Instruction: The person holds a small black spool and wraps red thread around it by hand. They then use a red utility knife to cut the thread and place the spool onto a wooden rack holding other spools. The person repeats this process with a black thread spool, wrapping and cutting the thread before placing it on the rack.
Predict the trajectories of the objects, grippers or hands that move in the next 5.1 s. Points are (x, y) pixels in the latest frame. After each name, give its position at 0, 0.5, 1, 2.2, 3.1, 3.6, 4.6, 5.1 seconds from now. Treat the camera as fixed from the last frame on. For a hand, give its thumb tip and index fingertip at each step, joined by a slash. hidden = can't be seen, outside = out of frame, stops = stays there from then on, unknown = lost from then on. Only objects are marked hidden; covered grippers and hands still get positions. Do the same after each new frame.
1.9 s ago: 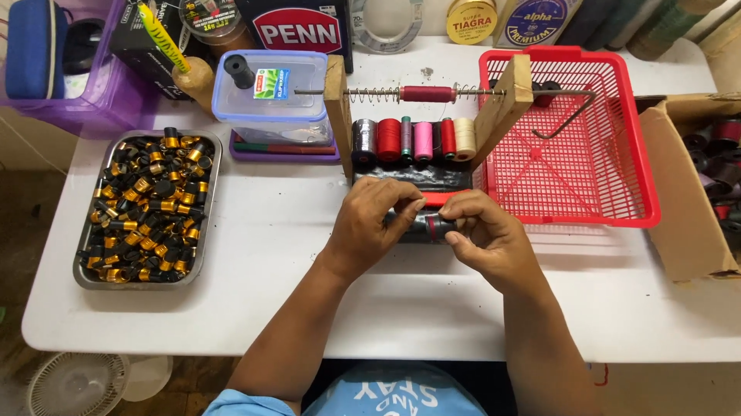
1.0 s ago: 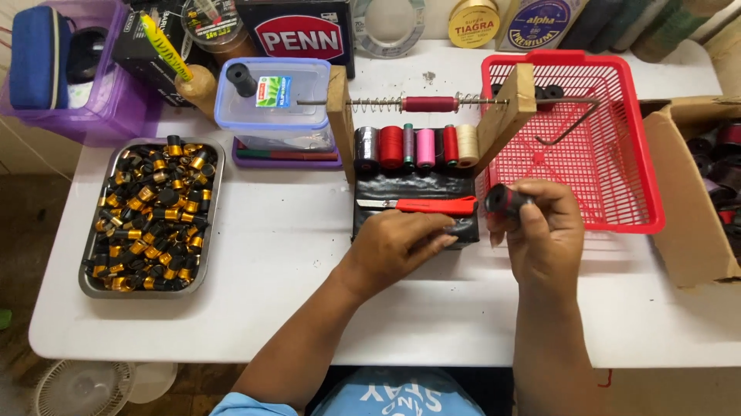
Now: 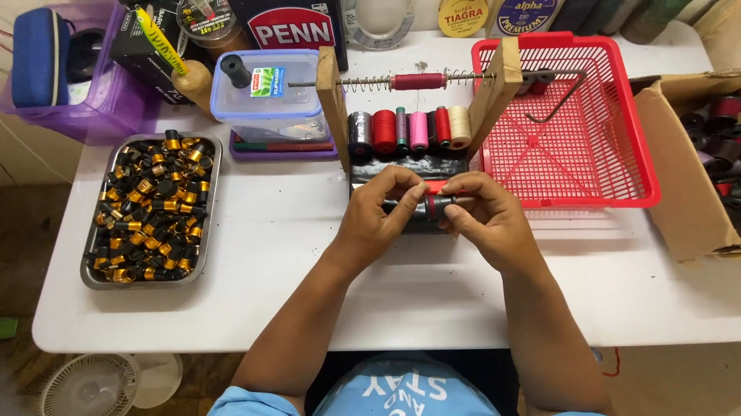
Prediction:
small black spool with red thread band: (439, 207) (436, 208) (458, 188) (457, 206) (455, 208) (456, 208) (472, 211) (473, 212)
left hand: (420, 187)/(423, 188) (421, 185)/(423, 190) (430, 201)/(441, 178) (442, 204)/(450, 200) (442, 203)/(446, 216) (441, 203)/(446, 217) (451, 226)/(458, 187) (454, 226)/(461, 187)
right hand: (450, 208)/(446, 190) (441, 220)/(437, 192) (461, 201)/(457, 172) (449, 212)/(453, 190) (445, 218)/(449, 196) (444, 218)/(452, 192) (468, 228)/(463, 197) (470, 227)/(468, 204)

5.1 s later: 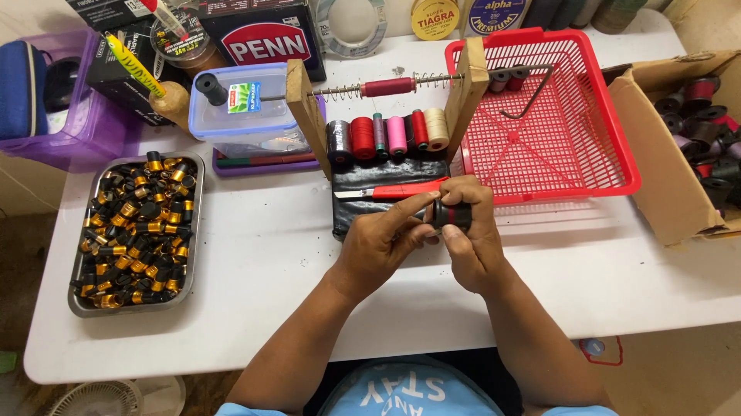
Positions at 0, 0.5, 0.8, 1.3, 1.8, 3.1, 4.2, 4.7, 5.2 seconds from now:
small black spool with red thread band: (450, 214) (441, 207) (442, 208) (443, 213) (493, 176) (451, 218) (419, 216) stops
left hand: (433, 228)/(437, 189) (422, 222)/(427, 187) (417, 223)/(419, 189) (422, 224)/(423, 189) (429, 218)/(434, 206) (402, 201)/(402, 197) (397, 199)/(399, 197) (397, 197)/(397, 194) (398, 194)/(404, 187)
right hand: (449, 229)/(446, 205) (459, 231)/(459, 175) (451, 230)/(453, 182) (454, 229)/(452, 192) (511, 185)/(504, 165) (467, 215)/(452, 198) (430, 220)/(423, 201) (427, 230)/(421, 205) (430, 233)/(427, 210)

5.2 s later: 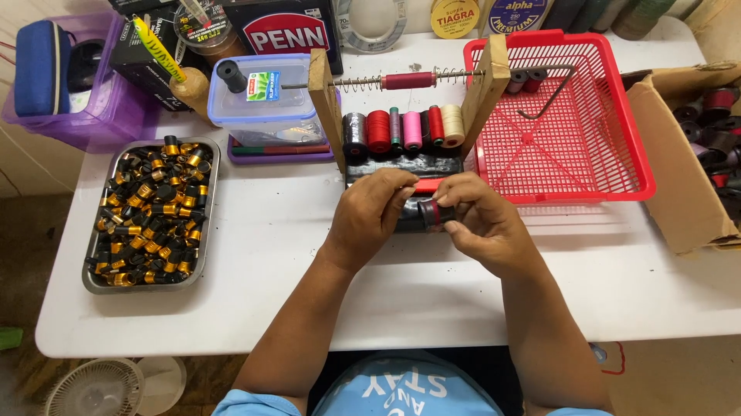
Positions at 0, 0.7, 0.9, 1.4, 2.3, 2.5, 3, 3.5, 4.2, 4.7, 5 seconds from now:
small black spool with red thread band: (437, 213) (468, 172) (438, 193) (430, 210) (472, 173) (444, 192) (432, 208) (442, 212) (478, 172) (430, 206) (430, 211)
left hand: (414, 186)/(420, 180) (439, 217)/(439, 209) (423, 201)/(420, 198) (407, 184)/(409, 185) (439, 219)/(444, 212) (424, 203)/(424, 198) (415, 190)/(417, 187) (417, 187)/(419, 186) (444, 222)/(448, 214) (414, 194)/(417, 189) (411, 188)/(412, 183)
right hand: (443, 226)/(442, 204) (480, 177)/(480, 160) (445, 201)/(444, 180) (439, 219)/(436, 195) (485, 173)/(483, 158) (453, 198)/(451, 177) (441, 217)/(436, 195) (454, 220)/(449, 198) (488, 173)/(485, 159) (437, 214)/(435, 193) (438, 219)/(434, 198)

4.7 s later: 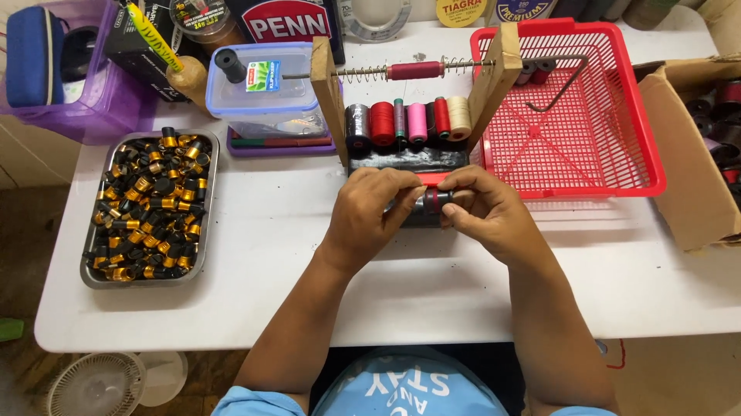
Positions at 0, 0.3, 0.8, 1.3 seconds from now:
small black spool with red thread band: (437, 201) (436, 207) (444, 207) (498, 163)
left hand: (421, 189)/(424, 184) (418, 183)/(418, 178) (422, 182)/(420, 179) (453, 218)/(459, 212)
right hand: (444, 209)/(441, 188) (444, 215)/(441, 193) (453, 220)/(450, 198) (510, 172)/(513, 151)

